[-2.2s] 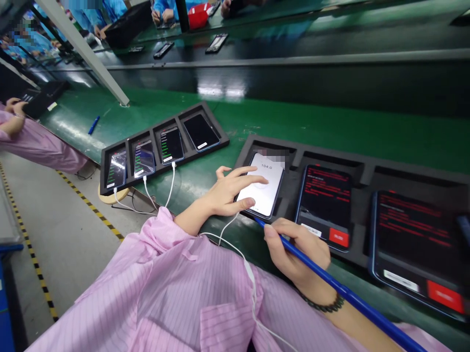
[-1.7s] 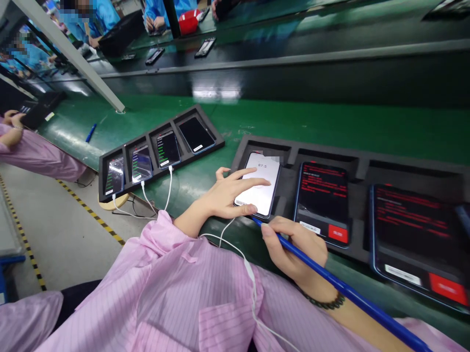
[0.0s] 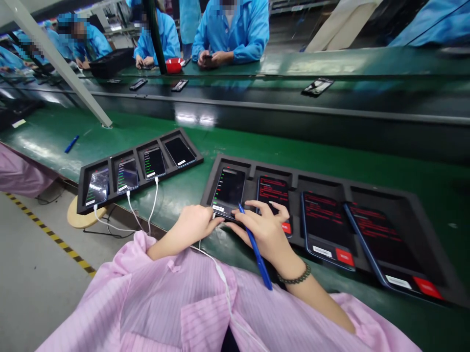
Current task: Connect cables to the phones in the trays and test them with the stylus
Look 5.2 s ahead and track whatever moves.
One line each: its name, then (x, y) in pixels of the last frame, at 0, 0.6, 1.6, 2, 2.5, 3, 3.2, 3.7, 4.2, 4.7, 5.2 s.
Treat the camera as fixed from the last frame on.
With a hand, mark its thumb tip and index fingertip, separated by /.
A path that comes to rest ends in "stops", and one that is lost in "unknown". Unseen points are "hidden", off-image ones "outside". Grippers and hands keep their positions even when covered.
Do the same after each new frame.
blue stylus: (256, 248) (242, 223) (241, 233) (240, 234) (238, 229) (238, 225) (239, 227) (239, 227) (236, 230) (240, 229) (240, 228)
white earphone cable: (208, 255) (210, 260) (206, 241) stops
left hand: (222, 219)/(209, 222) (221, 227)/(207, 242) (177, 175)/(182, 184) stops
right hand: (231, 217)/(235, 218) (227, 212)/(231, 203) (228, 213)/(230, 210) (229, 213)/(229, 212) (228, 214)/(229, 215) (230, 211)/(233, 206) (229, 214)/(234, 208) (231, 212)/(233, 210) (229, 214)/(231, 215) stops

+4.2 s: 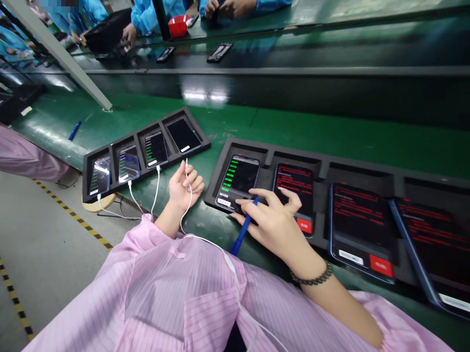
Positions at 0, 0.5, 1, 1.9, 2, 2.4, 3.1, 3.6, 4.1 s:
blue stylus: (245, 227) (249, 226) (249, 225) (250, 226) (249, 226) (259, 229) (335, 206) (306, 191) (305, 195)
white earphone cable: (209, 241) (208, 241) (208, 241) (208, 241) (207, 241) (207, 250) (232, 271) (236, 272) (236, 268)
left hand: (180, 163)/(185, 174) (181, 163)/(185, 174) (180, 163)/(185, 174) (181, 162)/(186, 174) (181, 162)/(187, 173) (205, 163)/(197, 174) (281, 236)/(274, 248) (285, 231)/(274, 245) (275, 242)/(274, 245)
right hand: (238, 209)/(240, 210) (239, 207)/(241, 207) (238, 207)/(243, 209) (238, 207)/(242, 209) (238, 207)/(242, 210) (242, 212)/(252, 210) (301, 185)/(318, 180) (283, 176)/(299, 174) (288, 177)/(302, 178)

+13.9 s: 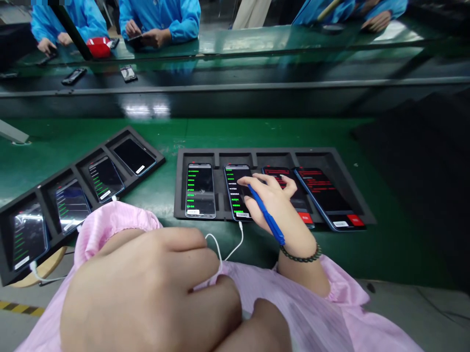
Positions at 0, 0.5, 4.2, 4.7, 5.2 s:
blue stylus: (266, 215) (284, 225) (323, 240) (321, 242) (351, 278)
left hand: (257, 299)/(247, 305) (241, 293)/(221, 302) unknown
right hand: (248, 195)/(236, 185) (253, 201)/(240, 199) (266, 216)/(264, 227) (268, 218)/(264, 228) (301, 228)/(299, 229)

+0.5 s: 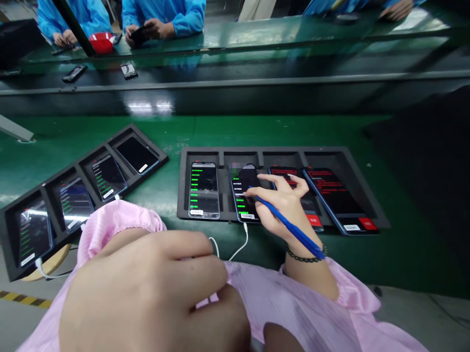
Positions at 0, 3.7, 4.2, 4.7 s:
blue stylus: (291, 228) (333, 244) (331, 247) (364, 286)
white earphone cable: (217, 247) hidden hidden (226, 249)
right hand: (258, 202)/(244, 200) (272, 218)/(269, 230) (274, 220)/(270, 230) (309, 231)/(307, 232)

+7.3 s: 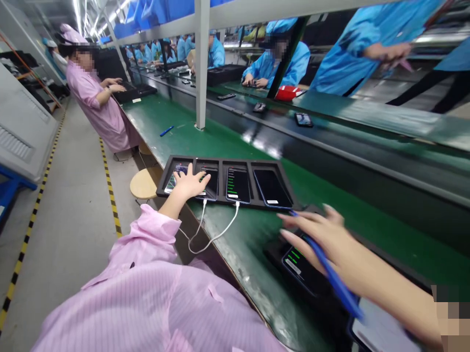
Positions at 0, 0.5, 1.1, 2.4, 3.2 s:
blue stylus: hidden (250, 224) (248, 197) (279, 214) (421, 319)
left hand: (209, 176)/(203, 173) (206, 196)/(204, 189) (169, 173)/(172, 171) (171, 173)/(170, 168) (242, 207)/(230, 208)

